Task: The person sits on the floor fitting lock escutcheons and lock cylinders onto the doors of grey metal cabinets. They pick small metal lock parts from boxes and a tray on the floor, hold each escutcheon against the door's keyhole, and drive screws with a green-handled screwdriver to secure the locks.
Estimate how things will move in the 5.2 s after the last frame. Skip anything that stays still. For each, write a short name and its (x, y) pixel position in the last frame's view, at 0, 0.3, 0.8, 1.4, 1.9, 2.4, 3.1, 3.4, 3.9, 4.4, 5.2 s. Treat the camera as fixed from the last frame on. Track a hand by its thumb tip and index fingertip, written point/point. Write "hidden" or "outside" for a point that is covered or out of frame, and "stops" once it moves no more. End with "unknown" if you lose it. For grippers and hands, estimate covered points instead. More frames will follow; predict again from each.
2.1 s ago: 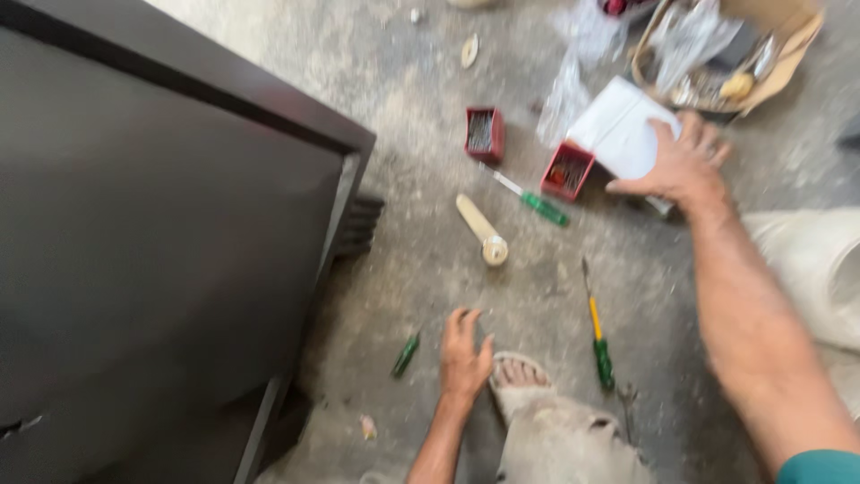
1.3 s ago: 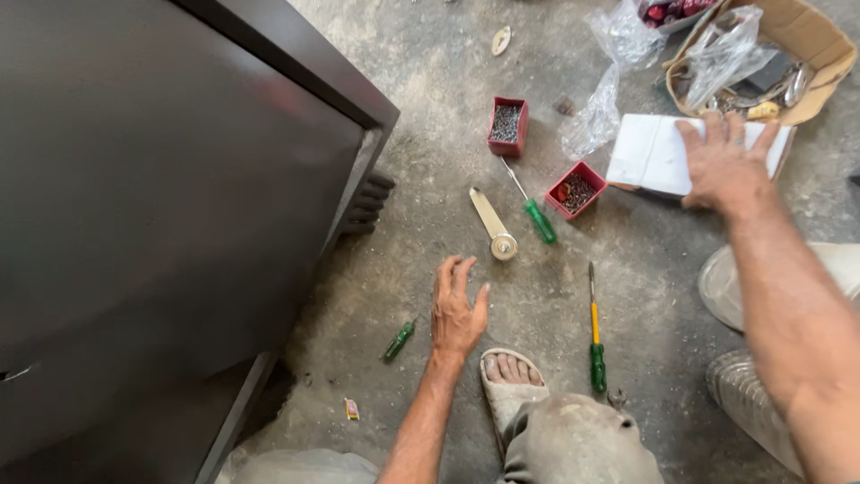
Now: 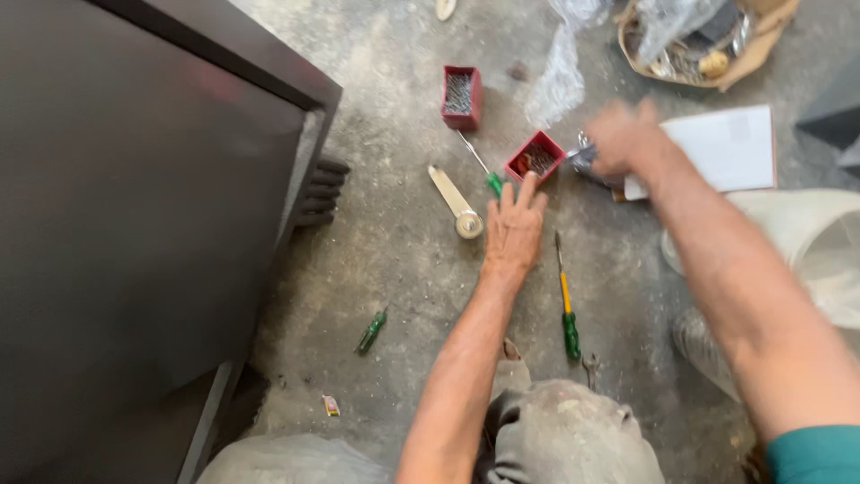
brown cardboard parts tray: (701, 38) (701, 38) (701, 38) (701, 38) (701, 38) (701, 38) (701, 38) (701, 38) (701, 38) (701, 38) (649, 58)
oval metal escutcheon: hidden (573, 149) (588, 131) (349, 280) (140, 449) outside (85, 435) (49, 460) (85, 457) (371, 361) (546, 298)
oval metal escutcheon: hidden hidden hidden hidden hidden (155, 438) (134, 380) (166, 378) (137, 416) (288, 379) (513, 324)
left hand: (529, 219)/(539, 199) (507, 248)/(502, 218) (439, 308)/(430, 286) (385, 289)/(373, 240) (254, 375)/(272, 334) (191, 395)/(232, 361) (156, 367)/(185, 329) (190, 353)/(209, 319) (174, 386)/(156, 345) (276, 407)/(265, 355) (376, 335)/(375, 309)
right hand: (595, 163)/(592, 130) (565, 144)/(571, 130) (603, 135)/(601, 119) (419, 243)/(406, 225) (285, 358)/(251, 300) (244, 412)/(192, 356) (206, 366)/(159, 342) (193, 382)/(156, 353) (203, 381)/(226, 357) (398, 336)/(409, 306) (602, 122)/(589, 113)

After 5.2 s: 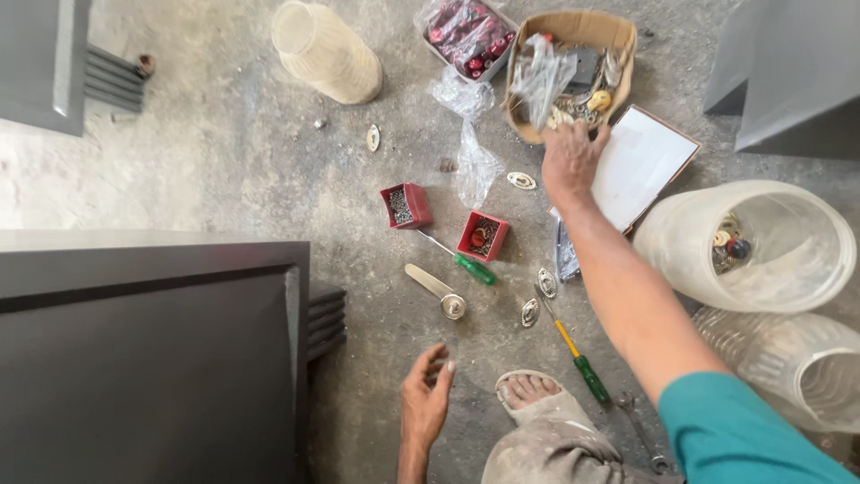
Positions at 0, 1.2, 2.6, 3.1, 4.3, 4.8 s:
brown cardboard parts tray: (572, 74) (513, 162) stops
oval metal escutcheon: hidden hidden (505, 272) (509, 288) (522, 309) (533, 296)
oval metal escutcheon: hidden (535, 200) (532, 246) (511, 269) (519, 307) (529, 295)
left hand: (450, 365)/(442, 346) (512, 242)/(499, 222) (507, 270)/(500, 249) (497, 283)/(505, 246) (533, 310)/(514, 287) (540, 313)/(512, 284)
right hand: (553, 136)/(541, 133) (529, 213)/(529, 215) (553, 252)/(544, 241) (527, 280)/(522, 265) (545, 135)/(529, 128) (480, 142)/(482, 151)

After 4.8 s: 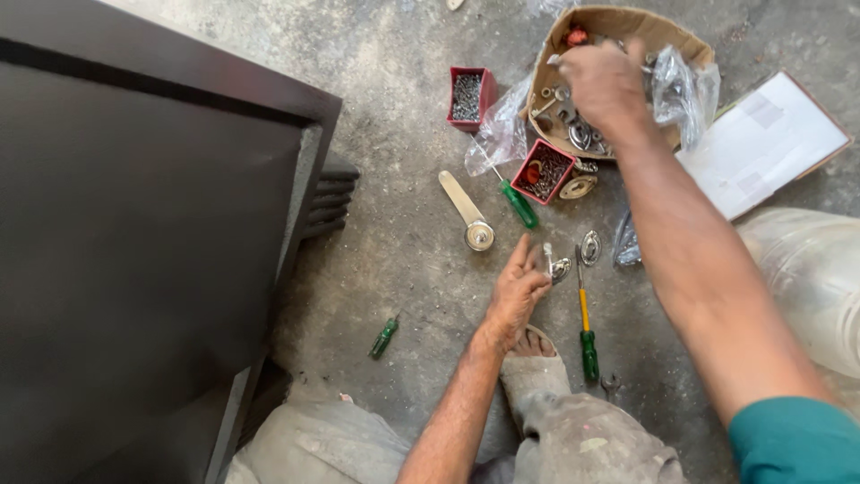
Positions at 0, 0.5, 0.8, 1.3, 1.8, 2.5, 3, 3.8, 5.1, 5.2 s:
oval metal escutcheon: (590, 247) (590, 247) (590, 247) (595, 254) (613, 228) (603, 263) (604, 257) (569, 275) (468, 290) (471, 293)
oval metal escutcheon: (544, 259) (565, 238) stops
oval metal escutcheon: (540, 257) (554, 231) stops
left hand: (544, 278)/(524, 237) (505, 264)/(503, 239) (464, 287)/(459, 266) (388, 328)/(377, 313) (374, 324)/(361, 310) (451, 312)/(445, 294) (430, 294)/(424, 273) (542, 287)/(548, 262) (457, 295)/(460, 276) (450, 293)/(455, 277)
right hand: (563, 62)/(559, 74) (612, 102)/(625, 94) (607, 228)/(606, 211) (603, 257)/(607, 233) (637, 239)/(646, 229) (637, 291)/(643, 276) (605, 268)/(617, 251) (584, 281)/(579, 268) (489, 294)/(482, 279) (491, 293)/(484, 278)

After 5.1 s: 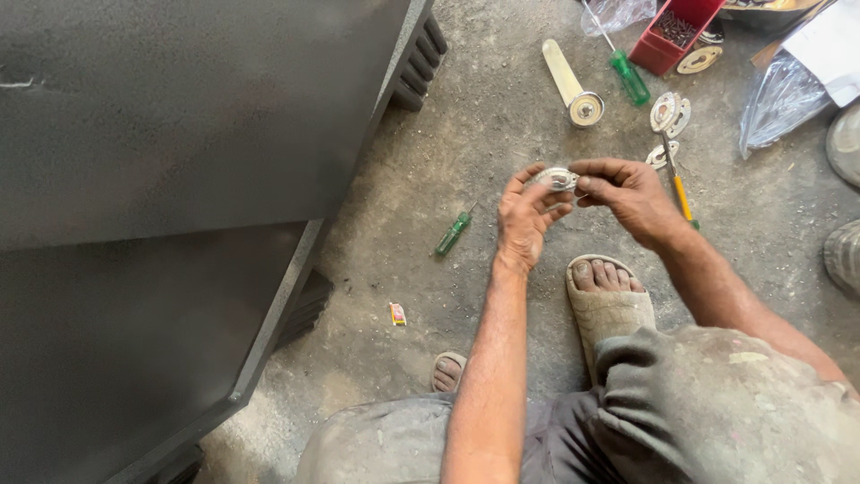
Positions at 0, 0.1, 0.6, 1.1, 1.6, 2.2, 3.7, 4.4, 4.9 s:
oval metal escutcheon: (556, 179) (559, 183) (555, 167) (363, 106) (46, 31) outside outside outside (405, 237)
left hand: (545, 183)/(543, 170) (536, 181)/(538, 170) (546, 187)/(547, 173) (385, 133)/(372, 119) (75, 219)/(19, 209) (89, 197)/outside (82, 200)/(17, 210) (175, 241)/(139, 173) (401, 177)/(411, 166)
right hand: (583, 180)/(572, 168) (586, 179)/(574, 169) (576, 155)/(572, 147) (385, 134)/(377, 89) (77, 79)/outside (10, 67)/outside outside outside (466, 181)/(455, 149)

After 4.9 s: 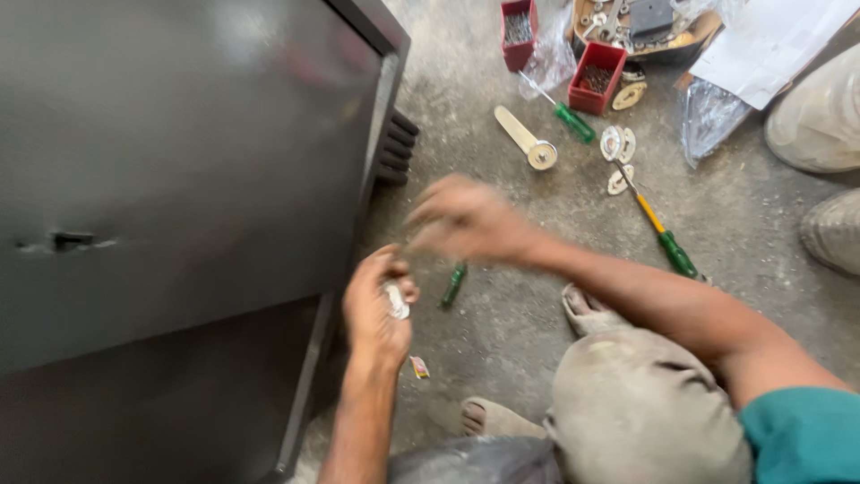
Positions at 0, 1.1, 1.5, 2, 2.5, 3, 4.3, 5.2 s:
short green screwdriver: (453, 285) (453, 285) (366, 275) (428, 221) (112, 285) (70, 288) (45, 299) (24, 304)
left hand: (383, 252)/(392, 241) (453, 290)/(432, 285) (392, 280)/(357, 271) (444, 231)/(437, 221) (158, 311)/(102, 330) (135, 268)/(109, 272) (131, 237)/(107, 269) (147, 223)/(109, 272)
right hand: (433, 246)/(419, 223) (458, 268)/(460, 251) (456, 268)/(457, 259) (441, 233)/(441, 212) (238, 246)/(224, 207) (204, 237)/(175, 192) (213, 228)/(163, 189) (201, 233)/(159, 198)

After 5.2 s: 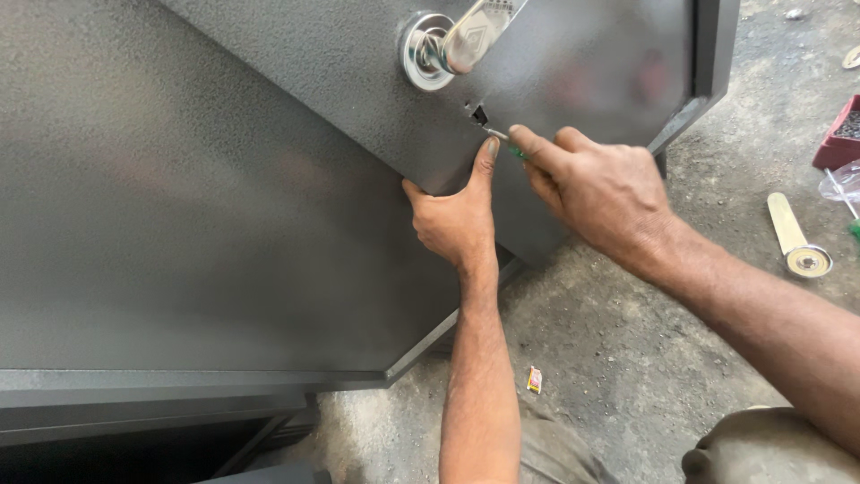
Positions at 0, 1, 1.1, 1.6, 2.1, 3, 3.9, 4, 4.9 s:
short green screwdriver: (519, 149) (506, 150) (517, 144) (518, 134) (562, 200) hidden hidden hidden (770, 312)
oval metal escutcheon: hidden hidden hidden hidden hidden (521, 210) (485, 159) (476, 150) (452, 132)
left hand: (495, 145)/(435, 166) (484, 150)/(442, 157) (484, 151)/(443, 155) (480, 158)/(447, 159) (475, 167)/(443, 166) (506, 226)/(479, 204) (504, 181)/(463, 145) (492, 170)/(453, 136) (463, 156)/(435, 120)
right hand: (532, 169)/(522, 131) (531, 170)/(520, 142) (545, 173)/(519, 139) (512, 151)/(502, 153) (574, 216)/(553, 191) (539, 220)/(517, 202) (504, 161)/(484, 150) (497, 153)/(482, 138) (481, 145)/(477, 135)

